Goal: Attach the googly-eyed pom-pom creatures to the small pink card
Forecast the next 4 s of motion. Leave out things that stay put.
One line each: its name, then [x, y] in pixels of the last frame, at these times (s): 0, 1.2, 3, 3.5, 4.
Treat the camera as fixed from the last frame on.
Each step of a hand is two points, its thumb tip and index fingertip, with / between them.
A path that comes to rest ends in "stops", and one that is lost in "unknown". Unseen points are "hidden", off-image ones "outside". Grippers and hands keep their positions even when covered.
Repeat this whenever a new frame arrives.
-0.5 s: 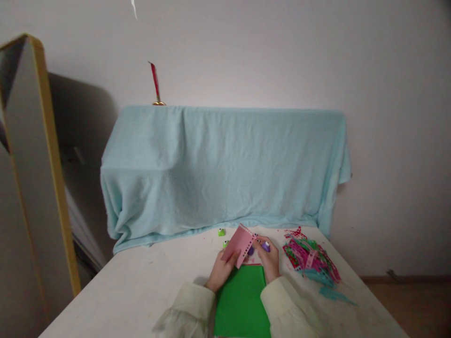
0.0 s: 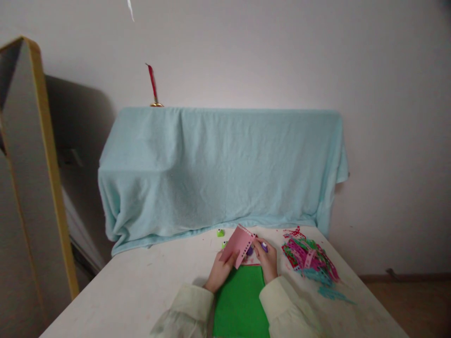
small pink card: [237, 245] [237, 245] [232, 271] [230, 274] [239, 262]
purple googly-eyed creature: [264, 247] [259, 250] [256, 249] stops
right hand: [256, 241]/[255, 242] [258, 241]/[257, 255] [246, 249]/[247, 251] stops

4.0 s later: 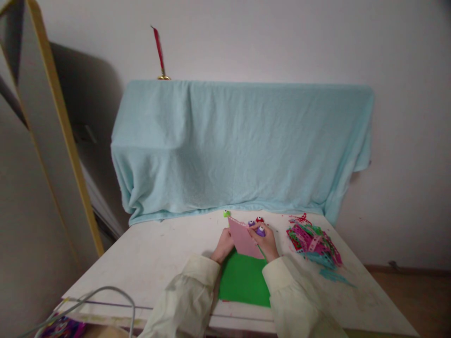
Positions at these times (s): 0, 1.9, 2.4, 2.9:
small pink card: [245, 240] [234, 250] [239, 255] [241, 256]

